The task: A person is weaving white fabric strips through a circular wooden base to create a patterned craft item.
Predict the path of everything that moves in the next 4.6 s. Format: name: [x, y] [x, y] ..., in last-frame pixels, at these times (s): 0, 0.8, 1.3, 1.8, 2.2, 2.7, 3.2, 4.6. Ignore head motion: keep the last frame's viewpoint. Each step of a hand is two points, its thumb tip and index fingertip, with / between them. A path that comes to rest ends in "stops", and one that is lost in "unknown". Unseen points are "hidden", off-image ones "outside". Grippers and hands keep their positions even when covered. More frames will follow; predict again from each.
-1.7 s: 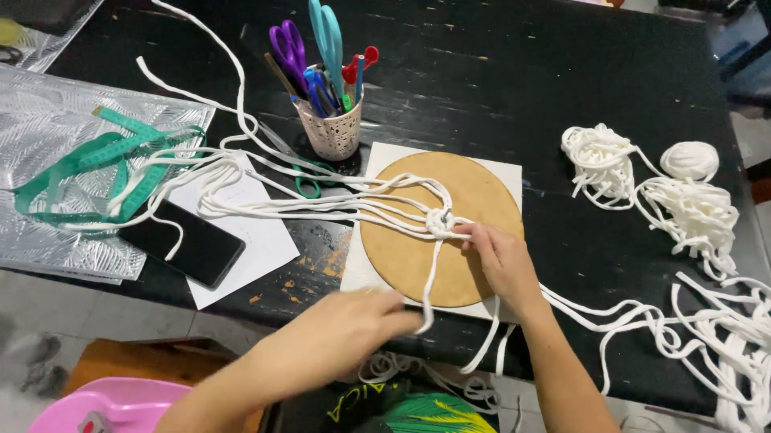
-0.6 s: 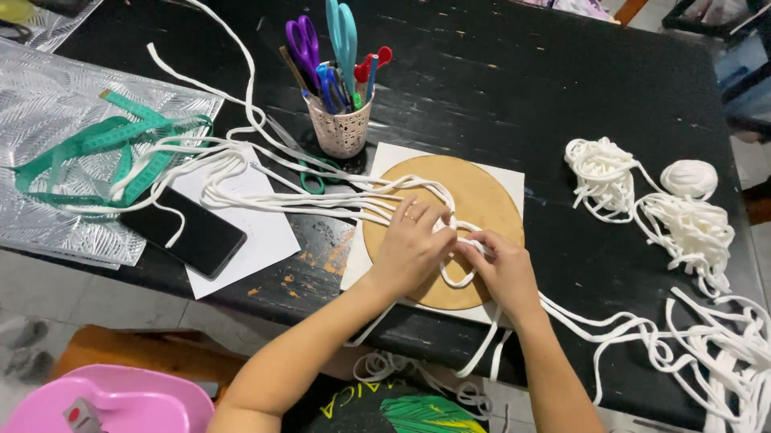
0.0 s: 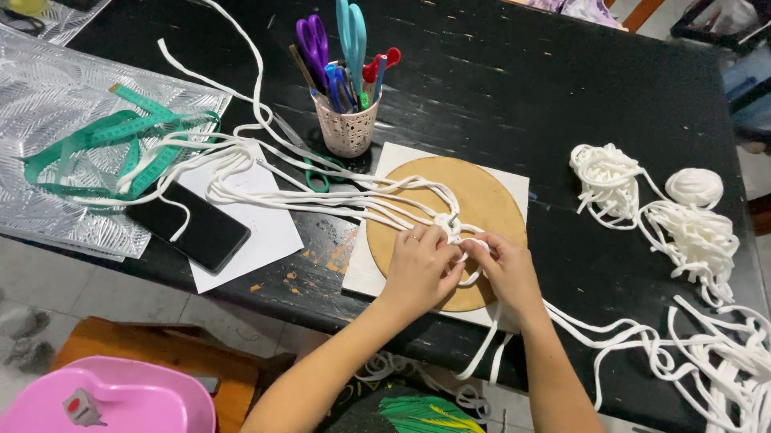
left hand: [459, 268]/[454, 259] [322, 430]/[297, 423] [466, 259]/[460, 240] [435, 257]/[427, 249] [452, 257]/[443, 244] [450, 297]/[441, 291] [459, 259]/[444, 254] [445, 257]/[444, 238]
right hand: [464, 243]/[462, 245] [466, 242]/[463, 254] [466, 241]/[464, 248] [475, 252]/[471, 243] [472, 246]/[469, 235] [465, 238]/[467, 229] [463, 237]/[466, 230] [464, 264]/[467, 262]

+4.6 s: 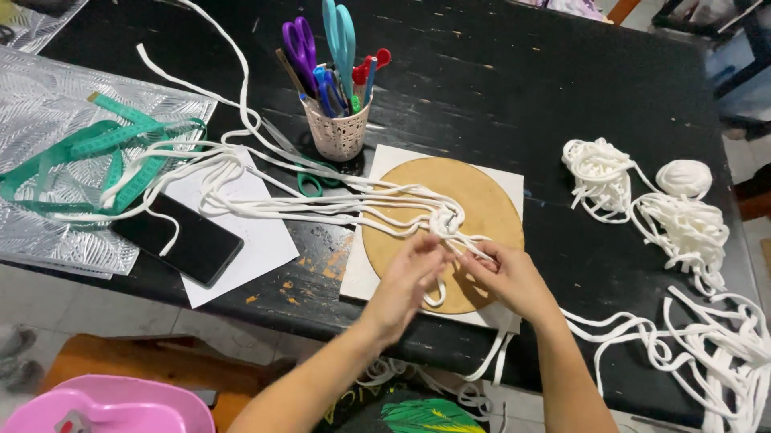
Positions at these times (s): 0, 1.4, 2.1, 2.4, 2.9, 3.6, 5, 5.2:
knotted bunch of white fabric strips: [445, 224] [448, 254] [446, 227] [450, 215] [447, 221] stops
left hand: [443, 259]/[441, 239] [477, 237]/[459, 251] [444, 182]/[447, 169] [464, 247]/[463, 242] [461, 252]/[464, 243] [457, 281]/[455, 248] [465, 257]/[457, 243] [444, 244]/[437, 238]
right hand: [462, 264]/[465, 261] [479, 251]/[463, 253] [485, 248]/[472, 250] [487, 248]/[487, 234] [476, 258]/[473, 250] [479, 253]/[478, 252] [500, 243]/[480, 247] [505, 250]/[488, 241]

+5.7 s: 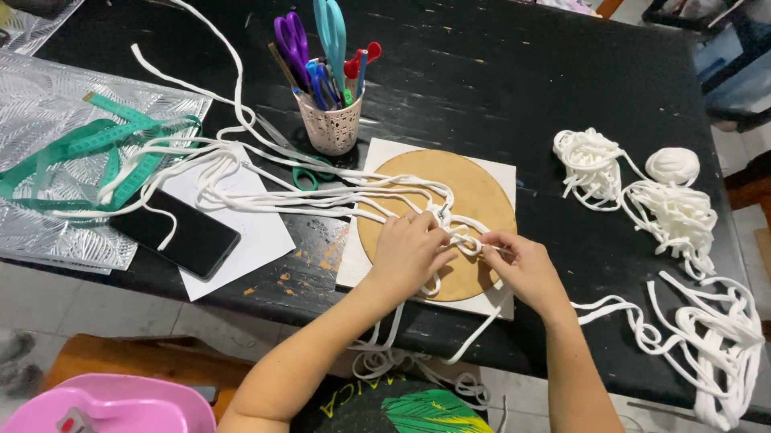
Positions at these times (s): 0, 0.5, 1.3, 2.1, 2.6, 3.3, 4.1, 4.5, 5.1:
left hand: [452, 253]/[443, 242] [452, 253]/[443, 249] [463, 260]/[463, 249] [452, 260]/[461, 246] [451, 262]/[459, 247] [445, 249]/[437, 239] [448, 267]/[432, 256] [444, 243]/[436, 240] [456, 272]/[444, 273]
right hand: [481, 249]/[477, 243] [479, 245]/[477, 243] [481, 247]/[473, 246] [465, 248]/[468, 240] [474, 243]/[477, 231] [480, 239]/[471, 226] [459, 231]/[457, 219] [454, 235]/[457, 222] [455, 225]/[456, 219]

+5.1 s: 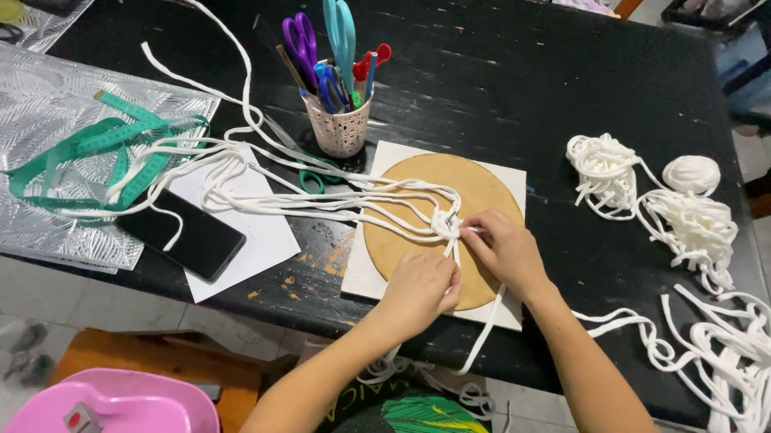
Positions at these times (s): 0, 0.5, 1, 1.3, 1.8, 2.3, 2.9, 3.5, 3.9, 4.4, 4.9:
left hand: [461, 281]/[450, 281] [439, 336]/[445, 287] [492, 241]/[501, 227] [477, 238]/[470, 226] [465, 232]/[467, 229] [475, 239]/[455, 244] [470, 257]/[458, 252] [456, 328]/[488, 313] [455, 393]/[497, 374] unknown
right hand: [462, 233]/[463, 227] [464, 235]/[464, 230] [477, 240]/[479, 227] [486, 237]/[499, 226] [481, 241]/[475, 233] [479, 245]/[467, 247] [480, 238]/[471, 239] [479, 232]/[468, 228] [479, 233]/[469, 234] [477, 235]/[469, 226] [478, 240]/[467, 235]

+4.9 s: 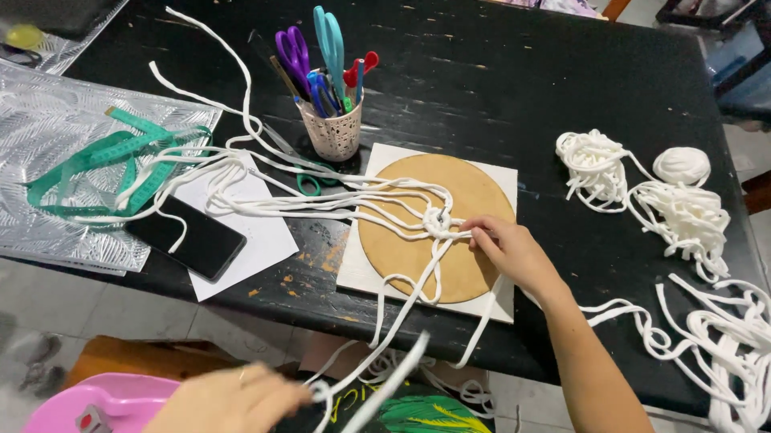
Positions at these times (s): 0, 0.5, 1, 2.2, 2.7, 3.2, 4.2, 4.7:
left hand: [323, 410]/[325, 367] [456, 249]/[443, 241] [446, 245]/[435, 244] [426, 225]/[433, 209] [433, 235]/[441, 205] [433, 232]/[439, 203] [436, 233]/[435, 226] [444, 233]/[436, 234]
right hand: [472, 232]/[462, 228] [464, 242]/[461, 226] [458, 234]/[456, 222] [442, 237]/[444, 228] [442, 237]/[445, 228] [446, 238]/[448, 230] [453, 240]/[461, 227] [503, 295]/[511, 315]

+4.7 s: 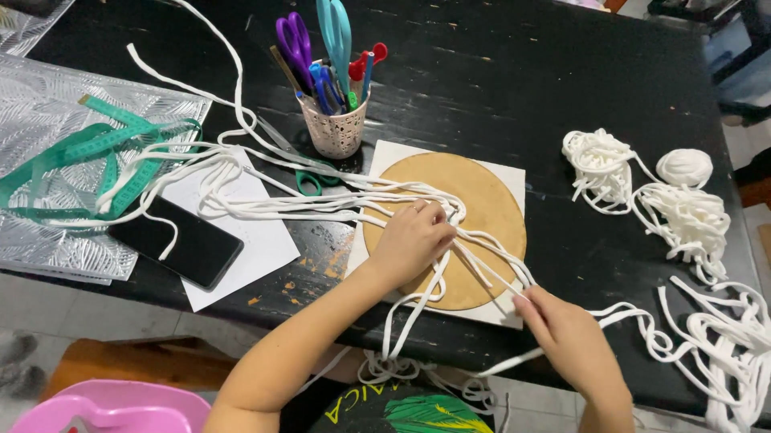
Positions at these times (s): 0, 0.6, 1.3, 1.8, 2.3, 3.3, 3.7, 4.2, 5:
left hand: [454, 237]/[446, 238] [378, 363]/[349, 351] [290, 339]/[294, 346] [312, 205]/[313, 164] [412, 190]/[419, 187] [445, 260]/[439, 248] [443, 250]/[438, 241] [452, 260]/[439, 252] [440, 255]/[456, 236]
right hand: [517, 303]/[524, 322] [485, 249]/[482, 240] [455, 243]/[464, 243] [463, 238]/[462, 240] [455, 248]/[464, 227] [501, 274]/[517, 268] [529, 286]/[538, 265] unknown

